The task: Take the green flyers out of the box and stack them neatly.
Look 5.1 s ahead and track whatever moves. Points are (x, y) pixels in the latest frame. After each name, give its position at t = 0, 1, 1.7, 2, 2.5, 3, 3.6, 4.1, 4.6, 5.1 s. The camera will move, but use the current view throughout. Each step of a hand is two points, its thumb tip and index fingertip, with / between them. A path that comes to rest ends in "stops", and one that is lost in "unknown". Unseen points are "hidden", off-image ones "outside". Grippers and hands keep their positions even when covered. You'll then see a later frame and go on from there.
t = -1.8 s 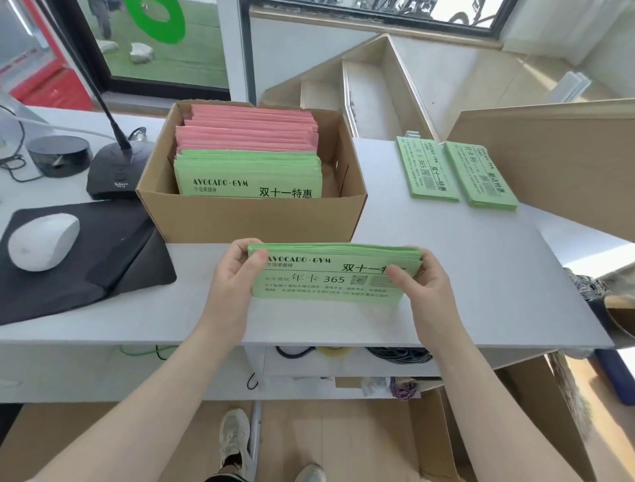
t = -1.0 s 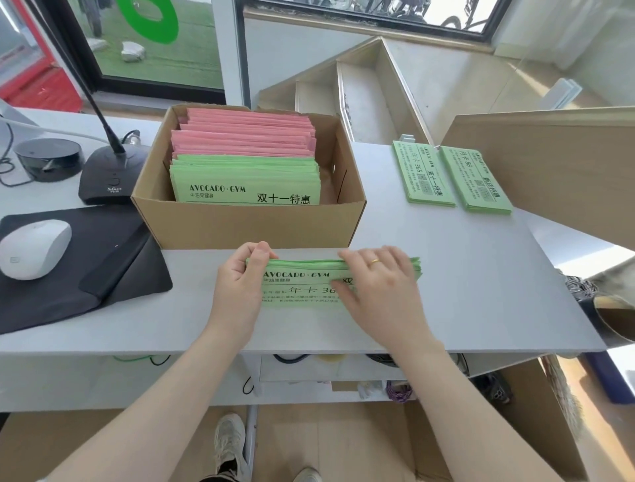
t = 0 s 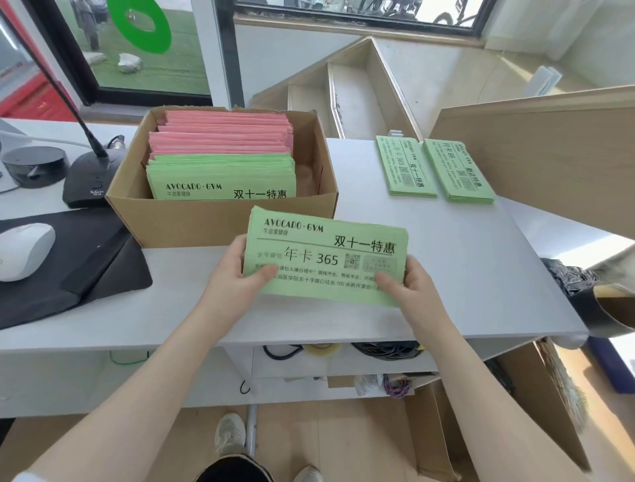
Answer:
bunch of green 365 flyers: (325, 256) (463, 178) (465, 158) (456, 166) stops
bunch of green 365 flyers: (222, 184) (222, 184) (222, 184) (222, 184) (222, 184) (222, 184) (222, 184) (221, 203) (227, 211) (224, 201)
left hand: (277, 265)/(273, 241) (444, 168)/(433, 136) (452, 154)/(454, 138) (447, 159)/(444, 148) (449, 164)/(446, 151) (458, 142)/(462, 125) (238, 139)/(251, 121) (179, 181)/(185, 166) (184, 190)/(190, 172) (171, 181)/(173, 167)
right hand: (376, 275)/(376, 257) (497, 199)/(497, 187) (481, 163)/(479, 159) (473, 171)/(475, 172) (473, 164)/(463, 153) (471, 138)/(461, 133) (308, 146)/(295, 146) (221, 169)/(219, 157) (233, 186)/(233, 161) (238, 185)/(237, 170)

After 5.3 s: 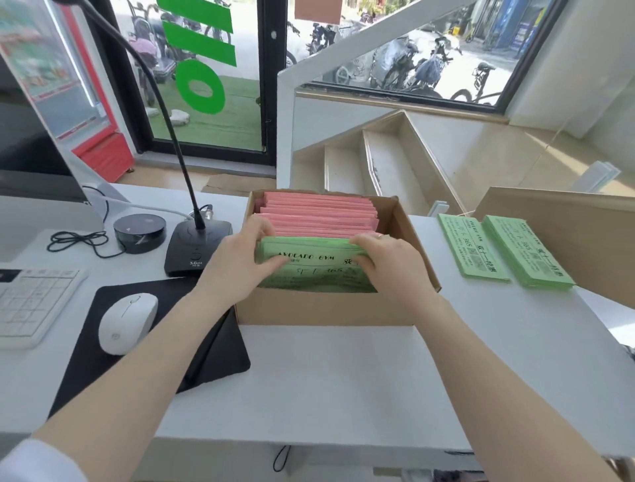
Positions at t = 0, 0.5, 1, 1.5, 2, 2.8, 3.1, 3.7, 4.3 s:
bunch of green 365 flyers: (315, 264) (358, 324) (359, 360) (372, 350) (406, 334) (521, 279) (486, 260) (466, 248) (469, 245)
left hand: (289, 256)/(275, 235) (325, 324)/(324, 312) (321, 360)/(312, 346) (324, 351)/(324, 336) (375, 325)/(382, 313) (506, 241)/(506, 233) (484, 257)/(480, 236) (460, 238)/(454, 225) (463, 233)/(460, 222)
right hand: (356, 252)/(351, 239) (410, 314)/(398, 296) (425, 351)/(428, 329) (425, 361)/(430, 350) (456, 349)/(470, 330) (551, 287)/(549, 273) (517, 261)/(513, 247) (485, 254)/(486, 253) (482, 243)/(475, 231)

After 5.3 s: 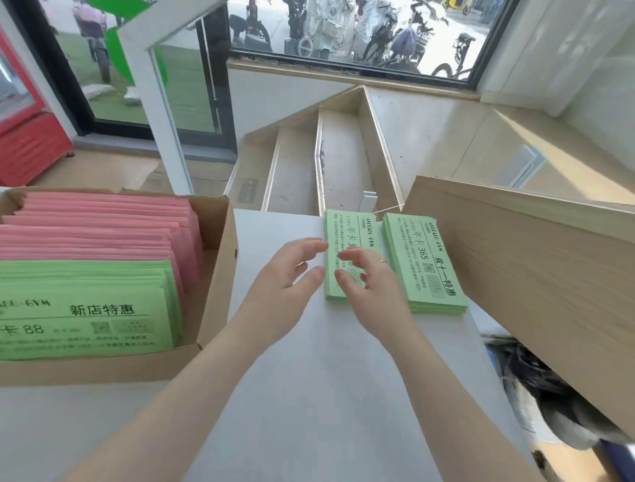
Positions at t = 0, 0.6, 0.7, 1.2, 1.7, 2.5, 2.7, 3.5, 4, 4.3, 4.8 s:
bunch of green 88 flyers: (79, 318) (79, 318) (79, 311) (94, 327) (79, 296) (118, 474) (130, 468) (188, 436) (323, 422) (371, 358) (356, 262)
left hand: (321, 264)/(334, 241) outside/(3, 258) outside outside outside outside outside (10, 462)/(18, 444) (219, 395)/(226, 402) (321, 309)/(322, 304) (340, 251)/(348, 223)
right hand: (337, 268)/(335, 251) (82, 272)/(66, 267) (55, 292)/(54, 277) (62, 314)/(75, 299) (16, 293)/(57, 283) outside outside outside/(234, 461) (380, 476)/(384, 435) (419, 384)/(414, 378) (384, 259)/(385, 255)

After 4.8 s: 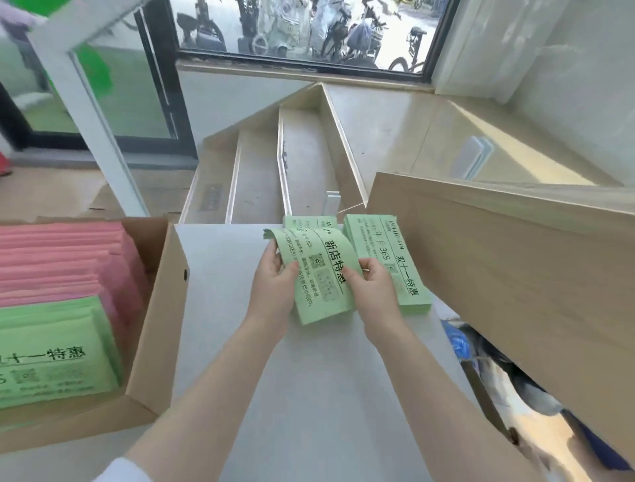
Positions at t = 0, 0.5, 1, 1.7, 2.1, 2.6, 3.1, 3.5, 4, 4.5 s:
bunch of green 88 flyers: (317, 270) (314, 252) (315, 264) stops
bunch of green 365 flyers: (50, 358) (50, 358) (50, 358) (50, 358) (50, 358) (13, 359) (37, 358) (45, 361) (46, 356) (50, 368)
left hand: (295, 263)/(301, 233) (293, 255)/(309, 232) (301, 254)/(301, 242) (304, 236)/(300, 222) (126, 271)/(139, 254) outside outside outside outside outside
right hand: (343, 266)/(344, 262) (336, 260)/(337, 254) (339, 255)/(341, 264) (324, 260)/(336, 238) (180, 288)/(171, 276) outside outside outside outside outside

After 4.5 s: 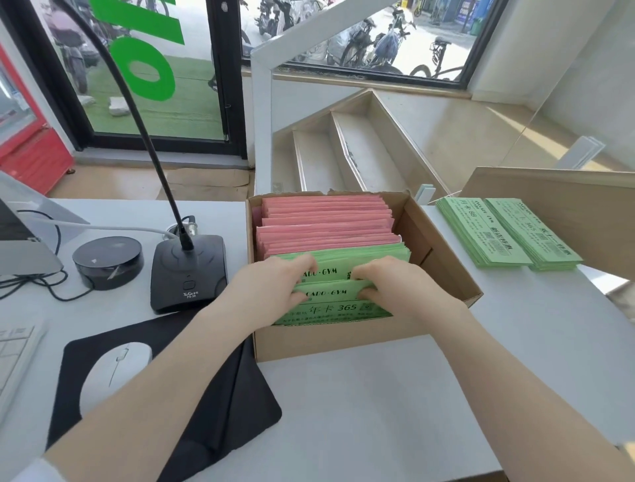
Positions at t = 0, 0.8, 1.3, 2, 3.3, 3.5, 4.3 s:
bunch of green 365 flyers: (332, 302) (407, 374) (406, 382) (419, 373) (552, 243) (554, 243) (522, 234)
left hand: (311, 283)/(313, 262) (396, 380)/(407, 376) (379, 408)/(385, 396) (384, 401)/(402, 380) (561, 232)/(558, 214) (552, 223)/(556, 205) (526, 225)/(526, 214)
right hand: (358, 285)/(350, 275) (459, 364)/(443, 347) (499, 390)/(500, 355) (498, 393)/(500, 380) (602, 253)/(595, 243) (593, 235)/(585, 228) (556, 235)/(551, 235)

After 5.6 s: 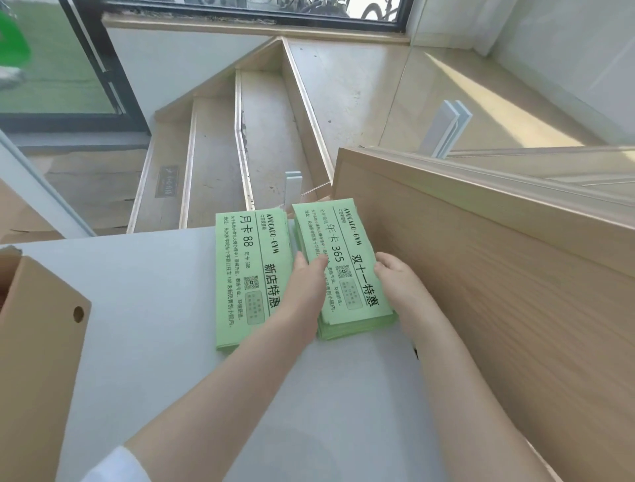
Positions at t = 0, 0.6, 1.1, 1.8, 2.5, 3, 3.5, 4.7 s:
left hand: (323, 256)/(319, 243) (332, 274)/(303, 263) (295, 285)/(300, 249) outside outside unknown
right hand: (376, 262)/(356, 259) (373, 296)/(355, 269) (324, 305)/(331, 262) outside outside outside outside unknown

